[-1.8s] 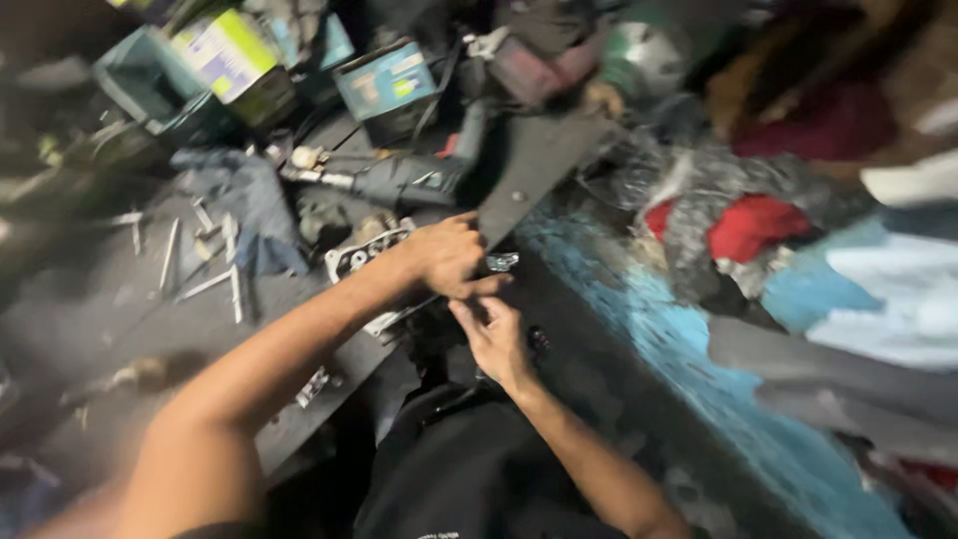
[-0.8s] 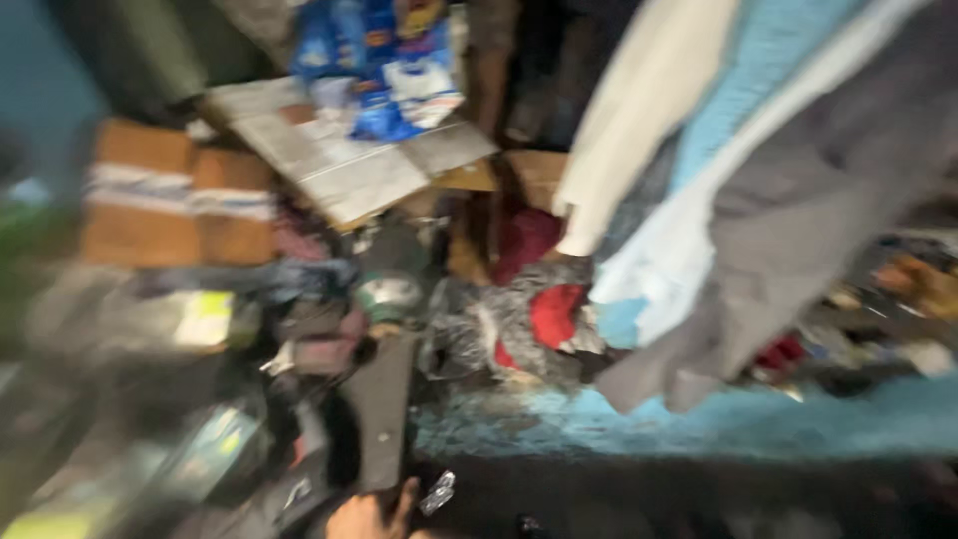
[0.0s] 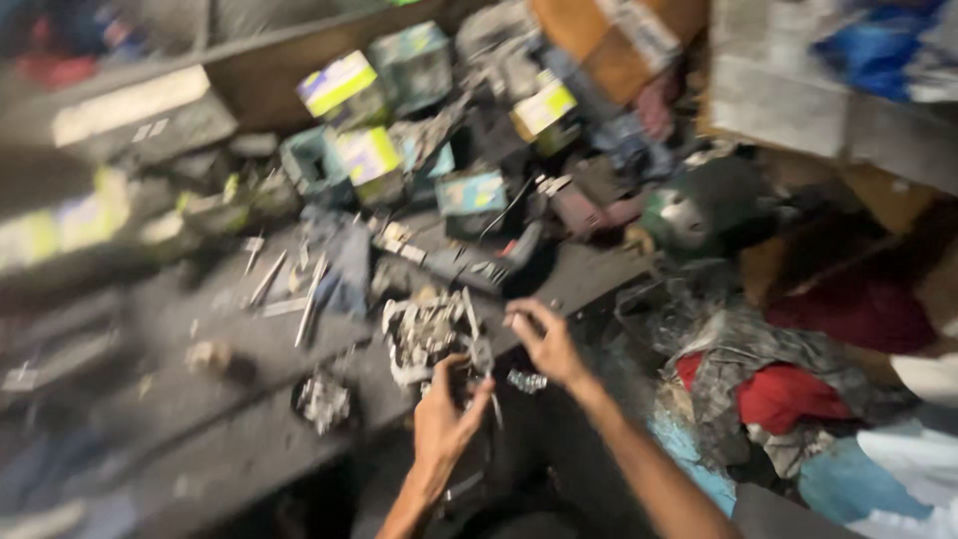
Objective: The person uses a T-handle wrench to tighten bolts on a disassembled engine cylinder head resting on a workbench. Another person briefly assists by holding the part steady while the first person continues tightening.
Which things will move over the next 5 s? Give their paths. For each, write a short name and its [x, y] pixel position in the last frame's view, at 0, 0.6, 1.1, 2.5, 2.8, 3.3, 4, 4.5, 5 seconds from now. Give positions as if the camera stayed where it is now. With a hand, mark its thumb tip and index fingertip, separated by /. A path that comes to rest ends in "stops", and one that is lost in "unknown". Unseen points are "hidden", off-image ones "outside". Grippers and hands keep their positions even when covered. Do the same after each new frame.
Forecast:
silver T-handle tap wrench: [481, 355] [493, 337] [503, 341] [493, 340] [486, 331] [482, 332] [499, 340] [500, 341] [499, 348]
left hand: [485, 379]/[463, 356] [512, 395]/[498, 383] [498, 402]/[489, 394] [434, 354]/[429, 349] [428, 318]/[421, 312] [460, 276]/[459, 268] [511, 395]/[497, 376] [477, 407]/[473, 372] [433, 344]/[452, 328]
right hand: [511, 318]/[507, 307] [476, 284]/[474, 276] [504, 287]/[506, 280] [553, 320]/[558, 325] [549, 339]/[554, 346] [502, 384]/[509, 395] [505, 283]/[500, 273] [520, 288]/[521, 286] [556, 366]/[559, 360]

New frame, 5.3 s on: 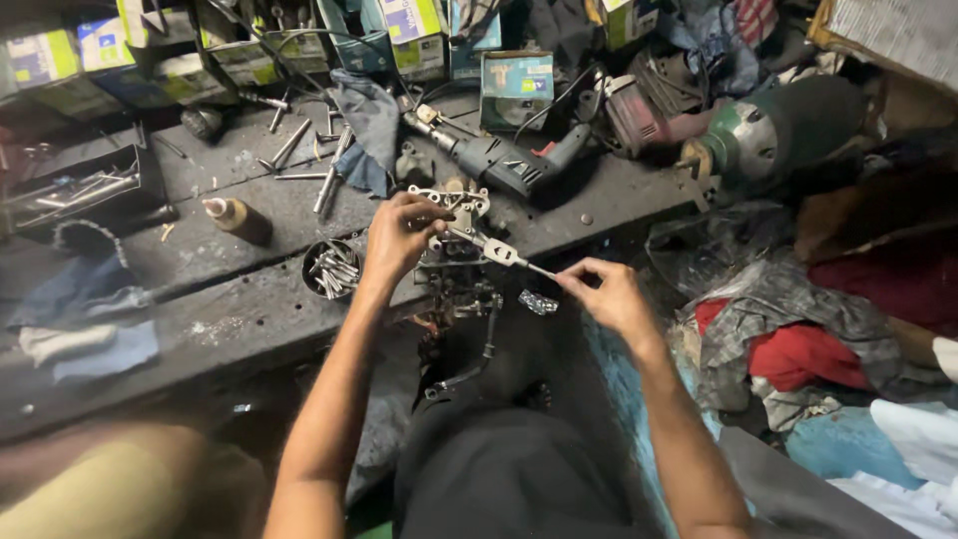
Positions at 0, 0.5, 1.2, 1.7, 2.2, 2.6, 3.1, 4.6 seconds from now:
silver T-handle tap wrench: [500, 253] [510, 248] [493, 245] [478, 257] [494, 259] [511, 258] [500, 259] [502, 251]
metal engine cylinder head: [454, 240] [454, 240] [454, 240] [466, 223] [478, 224] [469, 235] [453, 242] [453, 236]
left hand: [445, 229]/[447, 211] [502, 188]/[502, 116] [479, 300]/[470, 276] [421, 291]/[434, 264] [433, 253]/[420, 221] [459, 285]/[439, 264] [456, 302]/[441, 278] [450, 322]/[432, 308]
right hand: [561, 278]/[568, 277] [511, 309]/[521, 317] [523, 185]/[523, 177] [540, 236]/[541, 234] [518, 255]/[521, 241] [512, 242]/[508, 219] [506, 247]/[493, 223] [522, 242]/[518, 235]

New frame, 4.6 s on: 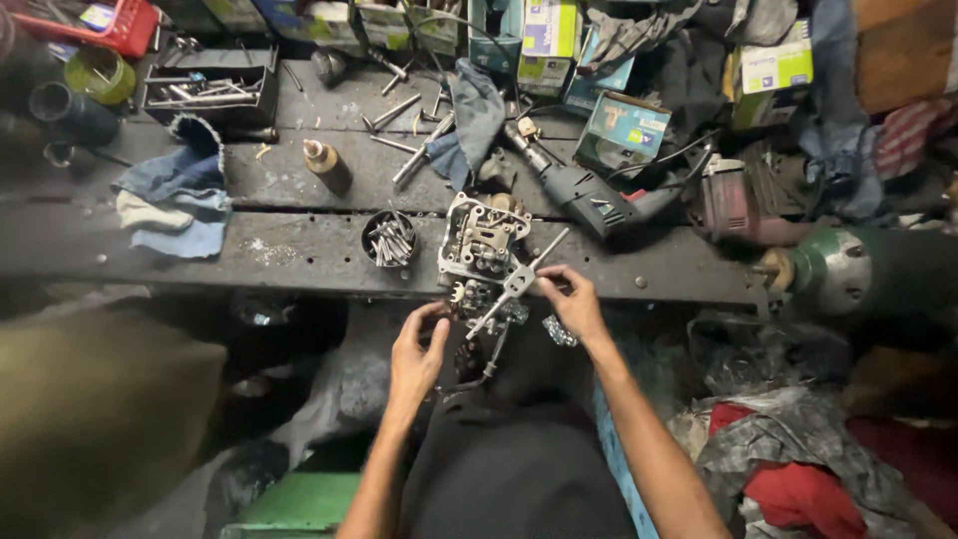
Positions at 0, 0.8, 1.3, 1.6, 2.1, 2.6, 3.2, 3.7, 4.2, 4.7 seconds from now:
silver T-handle tap wrench: [518, 281] [500, 264] [440, 230] [426, 226] [440, 237] [502, 250] stops
metal engine cylinder head: [484, 252] [479, 240] [480, 237] [476, 231] [478, 240] [478, 238] [460, 229] [463, 234] [466, 236] [449, 265]
left hand: [446, 324]/[437, 306] [500, 329]/[463, 309] [468, 307]/[443, 302] [459, 300]/[438, 301] [471, 310]/[446, 306] [511, 318]/[483, 313] [486, 322]/[457, 310] [487, 328]/[461, 315] [491, 329]/[467, 311] [447, 339]/[430, 324]
right hand: [540, 281]/[539, 273] [529, 251]/[529, 238] [526, 236]/[537, 226] [515, 229]/[527, 214] [525, 235]/[532, 225] [524, 231]/[522, 223] [513, 230]/[514, 215] [518, 229]/[512, 219] [513, 234]/[502, 220] [466, 254]/[454, 245]

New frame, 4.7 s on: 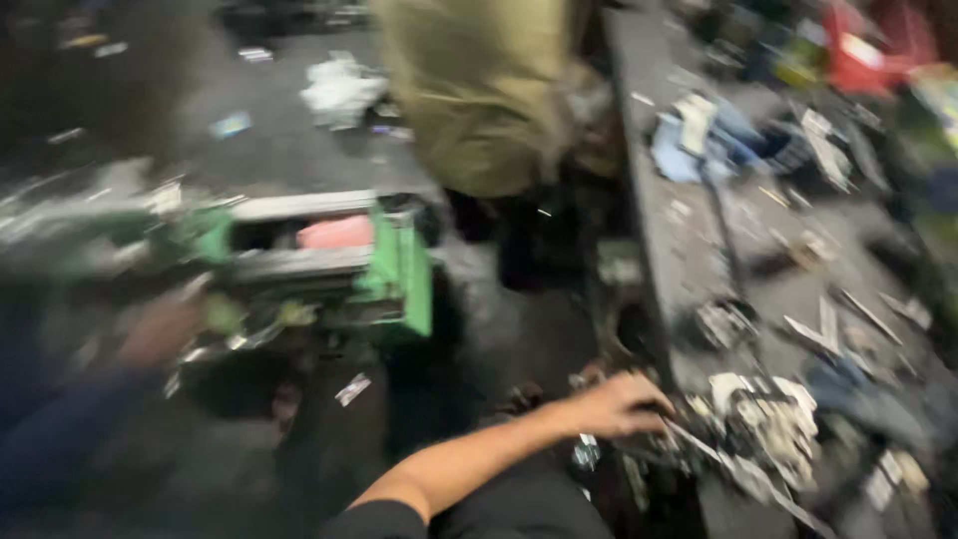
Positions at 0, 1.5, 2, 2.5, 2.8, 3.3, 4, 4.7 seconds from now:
metal engine cylinder head: [756, 431] [797, 441] [767, 433] [759, 438] [757, 432] [763, 434] [756, 442] [762, 445]
left hand: [657, 432]/[669, 410] [714, 445]/[740, 411] [696, 437]/[722, 408] [683, 450]/[717, 402] [666, 467]/[715, 406] [673, 458]/[716, 409] [664, 463]/[711, 413] [673, 470]/[717, 419]
right hand: [773, 450]/[782, 435] [818, 530]/[838, 534] [803, 513]/[821, 511] [749, 495]/[774, 484] [744, 477]/[772, 469] [729, 455]/[755, 444] [722, 455]/[751, 443] [737, 466]/[774, 459]

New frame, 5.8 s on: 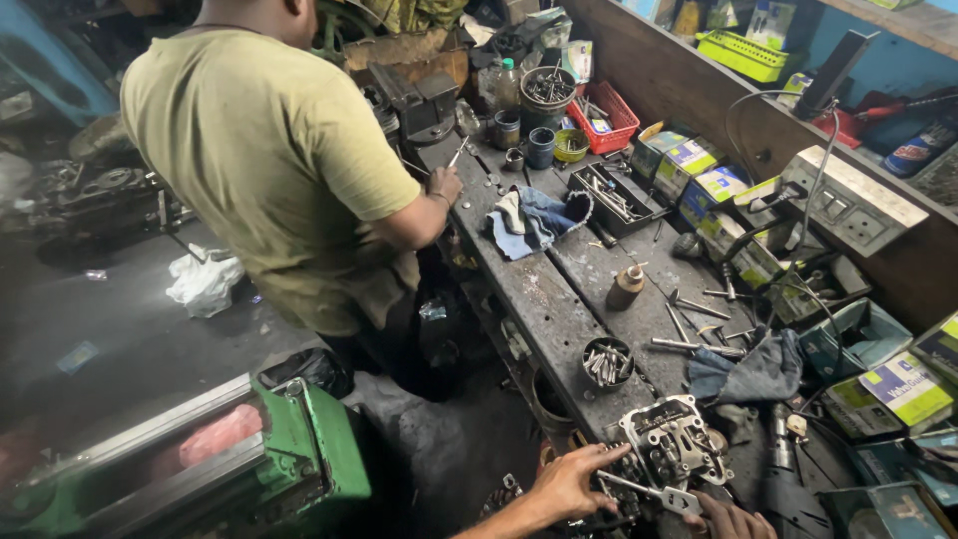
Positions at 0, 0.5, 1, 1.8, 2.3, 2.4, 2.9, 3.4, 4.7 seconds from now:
silver T-handle tap wrench: [680, 502] [675, 504] [680, 504] [679, 494] [665, 502] [663, 500] [650, 493] [663, 491] [661, 490]
metal engine cylinder head: [668, 454] [664, 454] [667, 452] [654, 436] [654, 436] [654, 436] [654, 436] [661, 430] [650, 443]
small black cup of bolts: [606, 364] [606, 364] [606, 364] [605, 356] [632, 332] [647, 323] [671, 307] [685, 316] [685, 316]
left hand: [617, 515]/[628, 446] [613, 518]/[626, 448] [616, 516]/[628, 446] [594, 397]/[578, 343] [634, 356]/[615, 305] [646, 345]/[629, 297] [652, 333]/[656, 292] [599, 410]/[610, 404] [615, 515]/[600, 433]
right hand: [682, 495]/[700, 482] [681, 506]/[698, 489] [697, 521]/[703, 495] [694, 512]/[700, 491] [681, 520]/[687, 495] [677, 519]/[683, 494] [670, 513]/[671, 483] [677, 510]/[682, 481] [656, 502]/[678, 479]

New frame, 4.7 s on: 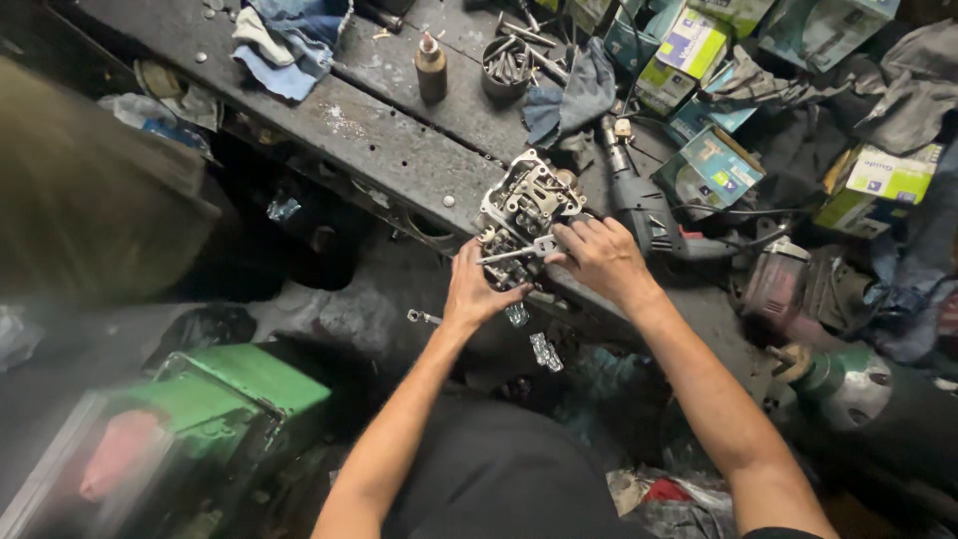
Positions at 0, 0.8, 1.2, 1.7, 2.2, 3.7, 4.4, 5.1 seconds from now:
silver T-handle tap wrench: [546, 247] [549, 243] [542, 241] [561, 257] [563, 256] [563, 252] [568, 246] [568, 246]
metal engine cylinder head: [525, 213] [530, 213] [529, 210] [526, 214] [529, 212] [539, 210] [538, 211] [554, 213]
left hand: [527, 289]/[482, 232] [528, 290]/[488, 238] [527, 292]/[489, 240] [530, 291]/[490, 239] [533, 291]/[488, 240] [532, 291]/[491, 240] [528, 294]/[491, 240] [517, 283]/[513, 259]
right hand: [547, 259]/[556, 229] [534, 247]/[545, 225] [534, 236]/[542, 202] [550, 248]/[535, 227] [570, 272]/[542, 240] [555, 257]/[578, 228] [569, 261]/[571, 236] [636, 256]/[637, 233]

